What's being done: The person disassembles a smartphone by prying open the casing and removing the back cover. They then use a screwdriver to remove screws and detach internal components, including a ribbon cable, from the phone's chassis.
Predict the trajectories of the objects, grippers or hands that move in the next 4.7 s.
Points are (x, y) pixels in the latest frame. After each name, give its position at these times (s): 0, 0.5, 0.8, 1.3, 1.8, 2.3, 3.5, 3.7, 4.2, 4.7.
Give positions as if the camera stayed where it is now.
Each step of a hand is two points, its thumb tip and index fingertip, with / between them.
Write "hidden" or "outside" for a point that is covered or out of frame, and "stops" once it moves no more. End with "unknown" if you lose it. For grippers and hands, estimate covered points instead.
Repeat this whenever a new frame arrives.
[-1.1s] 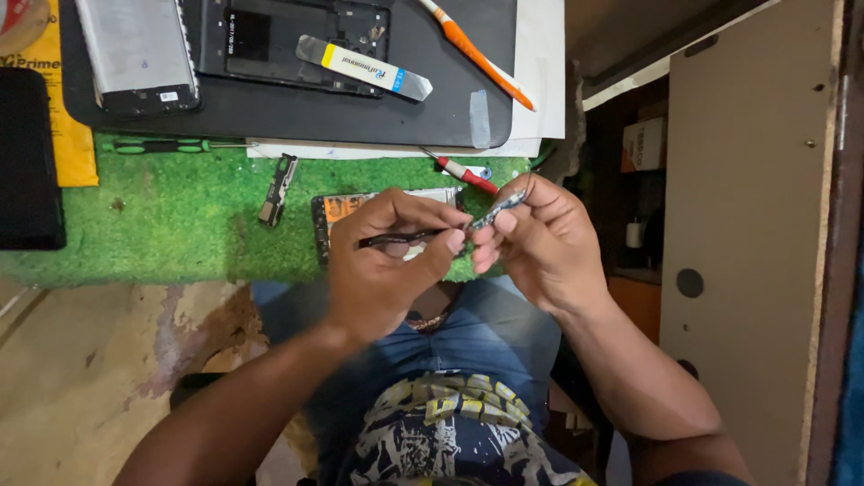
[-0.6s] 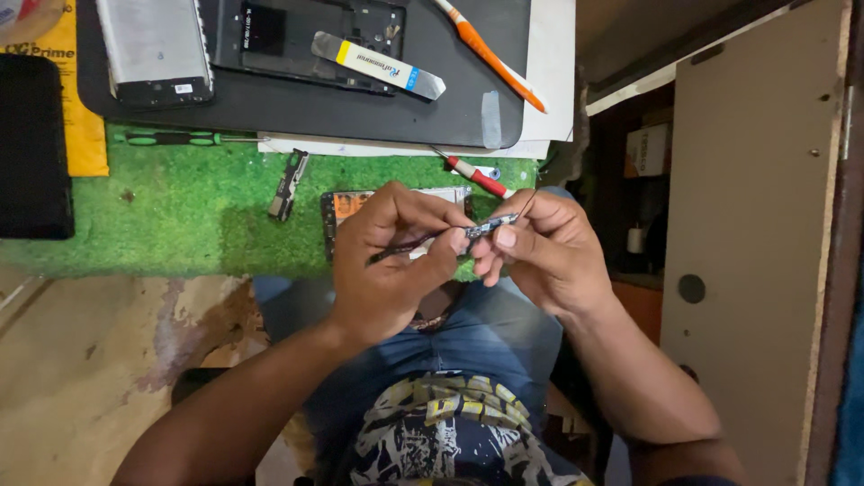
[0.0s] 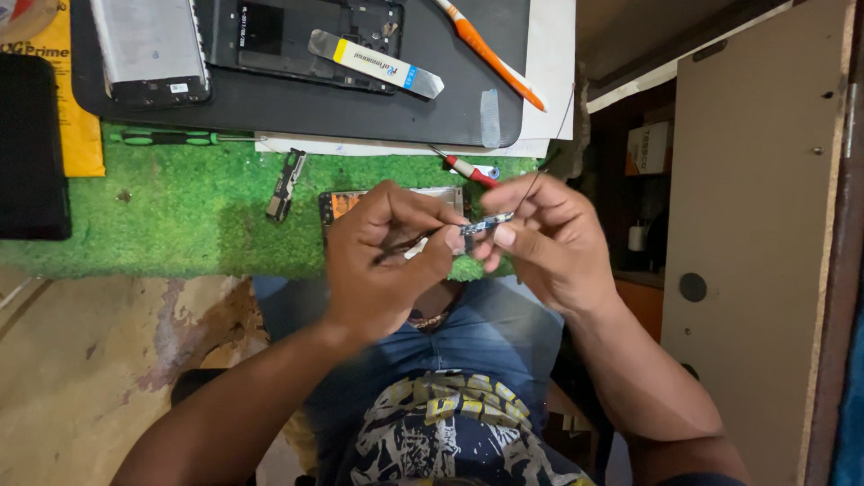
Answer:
small circuit board with thin antenna wire: (486, 223) (477, 228) (476, 241) (512, 234) (496, 251) (490, 249) (488, 256) (491, 259) (500, 274) (495, 251)
black ribbon cable: (410, 243) (408, 233) (409, 225) (422, 247) (437, 274) (430, 291) (457, 284) (436, 278) (423, 280) hidden
left hand: (449, 239)/(440, 229) (449, 232)/(424, 231) (449, 239)/(437, 232) (445, 244)/(434, 232) (464, 257)/(448, 242) (465, 248)/(467, 236) (461, 263)/(473, 249) (472, 258)/(476, 243) (463, 264)/(476, 256) (457, 249)/(458, 238)
right hand: (503, 231)/(494, 204) (478, 242)/(501, 221) (497, 241)/(503, 234) (524, 234)/(535, 223) (518, 250)/(523, 241) (503, 251)/(509, 240) (493, 260)/(503, 248) (505, 261)/(506, 253) (577, 211)/(563, 239) (551, 204)/(544, 220)

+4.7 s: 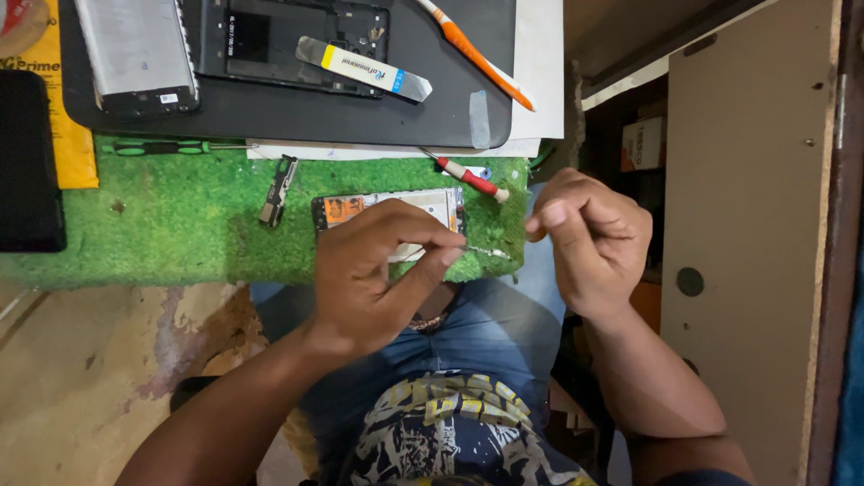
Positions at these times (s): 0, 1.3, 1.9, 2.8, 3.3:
small circuit board with thin antenna wire: (489, 251) (499, 214) (480, 225) (480, 232) (478, 236)
black ribbon cable: hidden (415, 234) (405, 246) (418, 254) (435, 257)
right hand: (544, 203)/(537, 219) (506, 216)/(516, 188) (493, 235)/(496, 206) (486, 240)/(493, 215) (480, 247)/(492, 220)

